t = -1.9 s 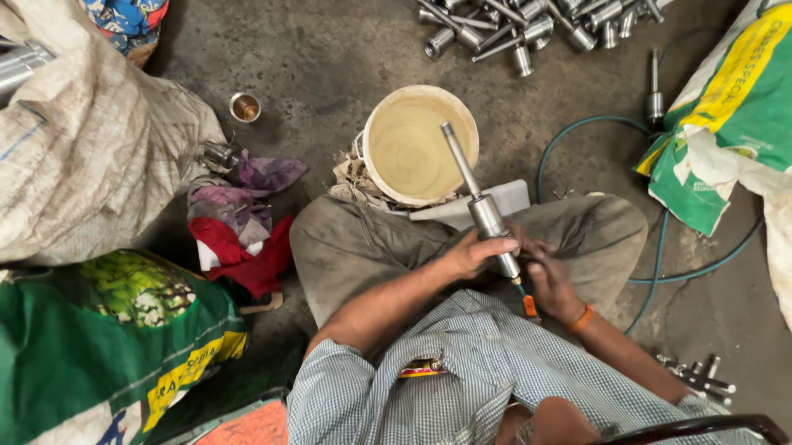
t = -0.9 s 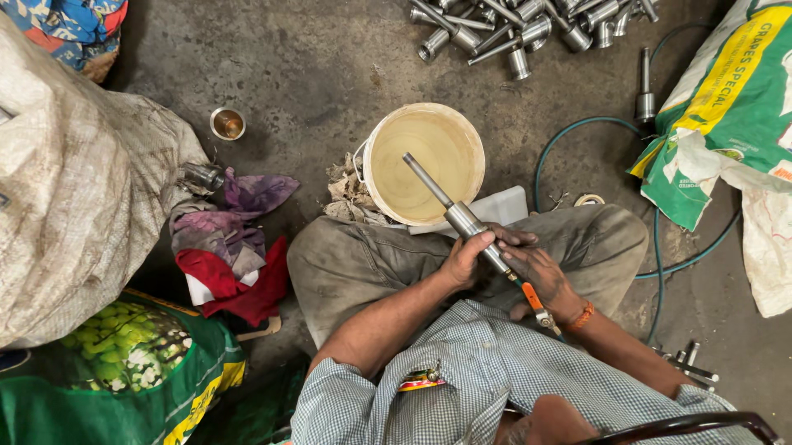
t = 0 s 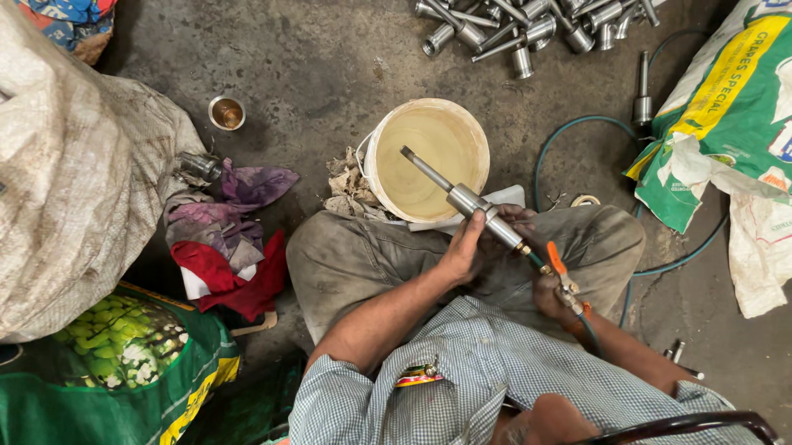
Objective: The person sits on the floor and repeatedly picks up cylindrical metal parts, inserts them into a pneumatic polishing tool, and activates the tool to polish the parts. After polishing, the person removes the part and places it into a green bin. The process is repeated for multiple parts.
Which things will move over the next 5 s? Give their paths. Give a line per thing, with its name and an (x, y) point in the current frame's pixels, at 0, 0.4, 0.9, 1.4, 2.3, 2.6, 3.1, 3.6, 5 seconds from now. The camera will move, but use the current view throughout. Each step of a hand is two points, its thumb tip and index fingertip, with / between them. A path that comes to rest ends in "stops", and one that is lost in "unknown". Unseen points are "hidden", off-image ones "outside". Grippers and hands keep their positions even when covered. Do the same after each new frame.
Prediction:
pneumatic tool with orange valve lever and teal hose: (512, 239) (519, 216) (516, 199) (509, 189) (494, 185) (502, 228) (498, 250) (569, 338) (517, 267)
steel cylindrical part with long stem: (449, 188) (450, 178) (444, 170) (439, 164) (433, 163) (443, 179) (459, 185) (543, 284) (512, 215)
left hand: (479, 211)/(515, 210) (475, 204)/(513, 197) (474, 203)/(503, 188) (473, 204)/(499, 193) (457, 193)/(490, 189) (446, 196)/(493, 199) (467, 202)/(492, 213) (596, 361)/(618, 303) (531, 269)/(503, 200)
right hand: (542, 275)/(525, 231) (578, 234)/(512, 217) (585, 209)/(510, 209) (580, 192)/(514, 193) (556, 186)/(503, 191) (551, 267)/(542, 219) (545, 290)/(563, 281) (557, 340)/(517, 342) (502, 277)/(510, 241)

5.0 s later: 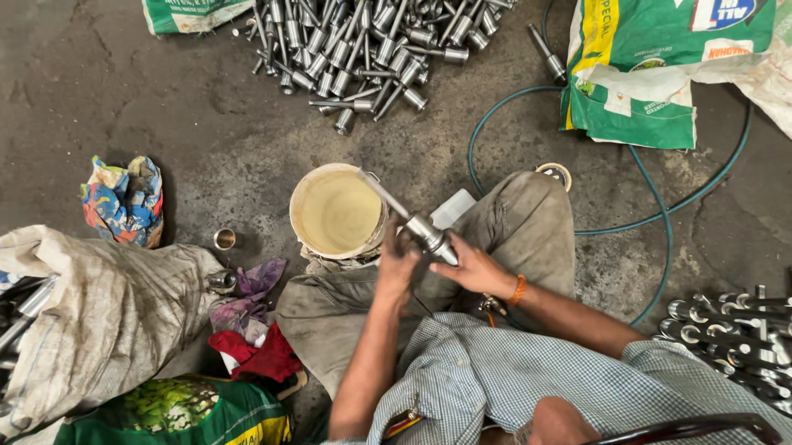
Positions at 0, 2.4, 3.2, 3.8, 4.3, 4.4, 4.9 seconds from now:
pneumatic tool with orange valve lever and teal hose: (449, 256) (495, 167) (416, 292) (436, 291) stops
steel cylindrical part with long stem: hidden hidden (299, 367) (359, 307) (355, 305) (357, 305) (358, 310)
left hand: (416, 251)/(398, 208) outside (270, 381)/(255, 380) (327, 311)/(322, 313) (321, 299)/(314, 311) (327, 303)/(318, 309) (304, 317)/(305, 327)
right hand: (432, 269)/(437, 237) (457, 143)/(466, 151) (412, 313)/(398, 292) (426, 314)/(414, 290) (425, 308)/(419, 284) (425, 311)/(417, 287) (429, 315)/(413, 293)

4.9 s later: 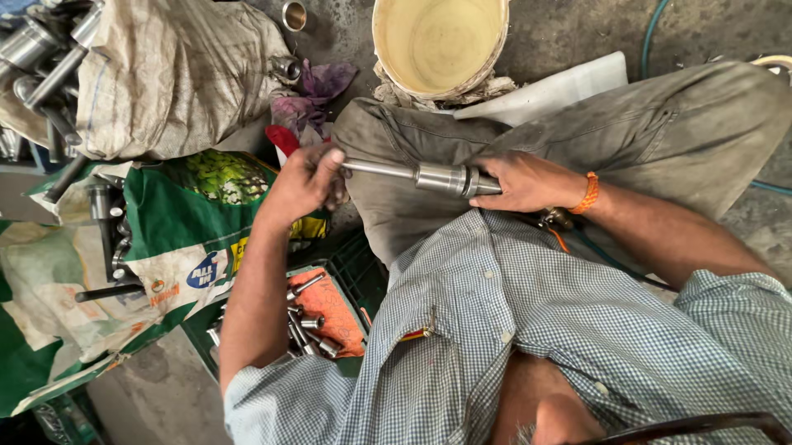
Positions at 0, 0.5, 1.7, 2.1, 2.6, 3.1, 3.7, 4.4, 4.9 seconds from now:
pneumatic tool with orange valve lever and teal hose: (495, 187) (494, 186) (524, 177) (578, 155) (614, 134) (586, 159) (516, 148) (499, 129) (487, 122)
steel cylindrical part with long stem: (406, 172) (411, 172) (469, 106) (572, 61) (692, 28) (572, 65) (479, 76) (459, 68) (448, 63)
left hand: (348, 158)/(347, 167) (358, 169)/(354, 167) (506, 90)/(474, 43) (538, 180)/(501, 115) (568, 248)/(570, 223) (540, 157)/(563, 125) (497, 116)/(514, 122) (477, 95)/(518, 90) (464, 88)/(512, 84)
right hand: (479, 206)/(472, 172) (478, 205)/(474, 177) (499, 195)/(492, 164) (555, 160)/(560, 160) (600, 120)/(609, 120) (574, 162)/(576, 156) (547, 171)/(542, 143) (513, 174)/(510, 122) (501, 180)/(500, 114)

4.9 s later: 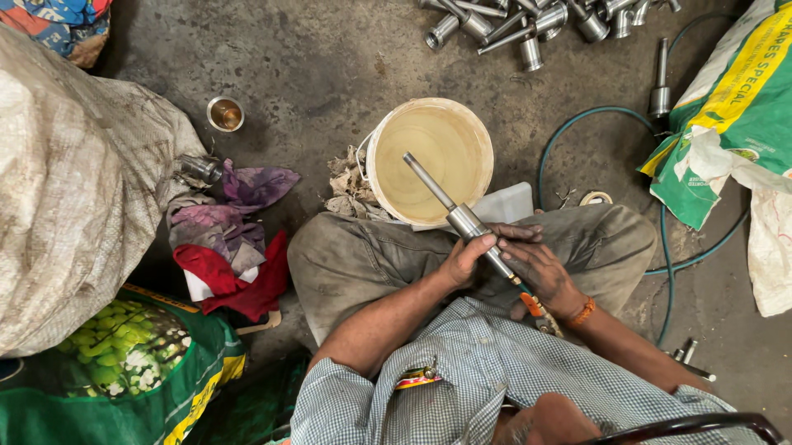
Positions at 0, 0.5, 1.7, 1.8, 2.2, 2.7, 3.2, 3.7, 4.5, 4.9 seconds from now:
pneumatic tool with orange valve lever and teal hose: (501, 265) (501, 262) (530, 223) (531, 219) (526, 202) (506, 188) (489, 180) (500, 189) (504, 284) (598, 380)
steel cylindrical part with long stem: (452, 206) (449, 205) (456, 185) (455, 182) (451, 169) (434, 164) (425, 162) (434, 162) (464, 223) (575, 309)
left hand: (491, 240)/(526, 237) (487, 233)/(527, 233) (491, 223)/(508, 203) (492, 224)/(507, 200) (492, 224)/(508, 190) (480, 224)/(496, 193) (470, 216)/(484, 179) (467, 213)/(487, 191) (462, 224)/(485, 237) (621, 378)/(609, 340)
right hand: (511, 313)/(505, 255) (512, 307)/(507, 253) (592, 233)/(522, 216) (590, 228)/(516, 219) (595, 210)/(512, 207) (577, 189)/(502, 197) (562, 177)/(493, 188) (570, 197)/(507, 190) (542, 316)/(569, 309) (588, 364)/(538, 363)

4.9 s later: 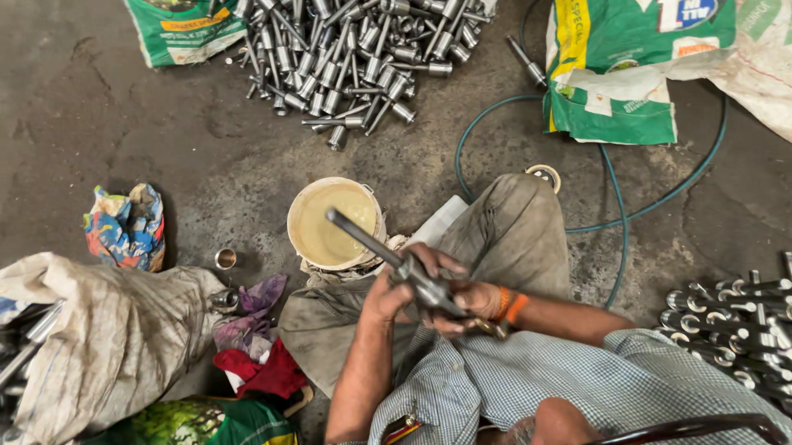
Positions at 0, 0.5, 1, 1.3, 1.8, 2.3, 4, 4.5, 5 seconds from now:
pneumatic tool with orange valve lever and teal hose: (454, 308) (442, 259) (442, 264) (445, 272) (444, 274) (442, 259) hidden hidden (488, 173)
steel cylindrical part with long stem: (395, 260) (397, 227) (400, 230) (400, 235) (395, 237) (395, 224) hidden hidden hidden
left hand: (406, 288)/(427, 270) (417, 234)/(408, 223) (426, 243)/(411, 223) (424, 258)/(402, 227) (426, 246)/(415, 212) (406, 250)/(384, 219) outside outside outside
right hand: (460, 302)/(433, 321) (426, 272)/(424, 255) (428, 279)/(427, 271) (429, 286)/(426, 270) (427, 283)/(430, 258) (427, 269)/(428, 246) unknown

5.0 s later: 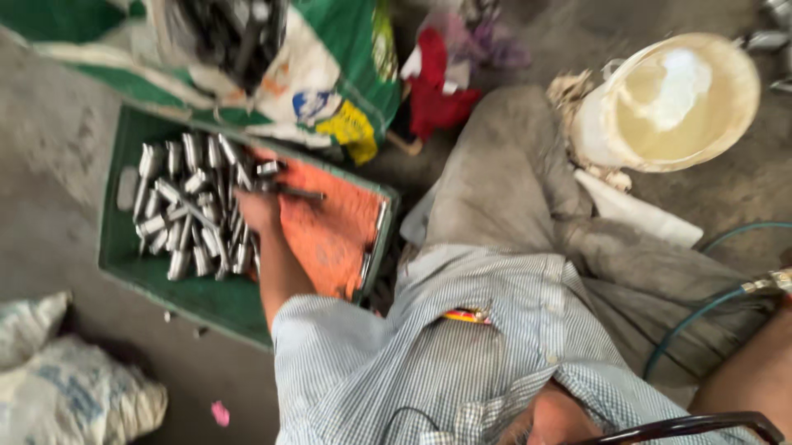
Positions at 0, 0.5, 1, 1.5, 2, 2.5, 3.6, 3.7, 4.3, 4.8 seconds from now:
pneumatic tool with orange valve lever and teal hose: (780, 281) (707, 215) (604, 273) (622, 283) (609, 276) (604, 273) (776, 306) (777, 309) (722, 314) (669, 265)
steel cylindrical part with long stem: (282, 190) (286, 193) (547, 214) (628, 233) (600, 221) (586, 216) outside outside (772, 248) (690, 187)
left hand: (260, 171)/(224, 176) (269, 211)/(255, 200) (521, 196)/(505, 188) (594, 210)/(618, 184) (578, 187)/(577, 165) (555, 177)/(563, 162) (683, 379)/(704, 351) (689, 380)/(707, 353) (728, 297)/(732, 289) (704, 225)/(704, 251)
right hand: (781, 232)/(788, 237) (685, 206)/(698, 211) (582, 282)/(600, 246) (602, 292)/(588, 246) (592, 285)/(582, 242) (585, 279)/(580, 248) (760, 282)/(758, 294) (761, 286)/(760, 297) (696, 306)/(691, 312) (641, 289)/(678, 271)

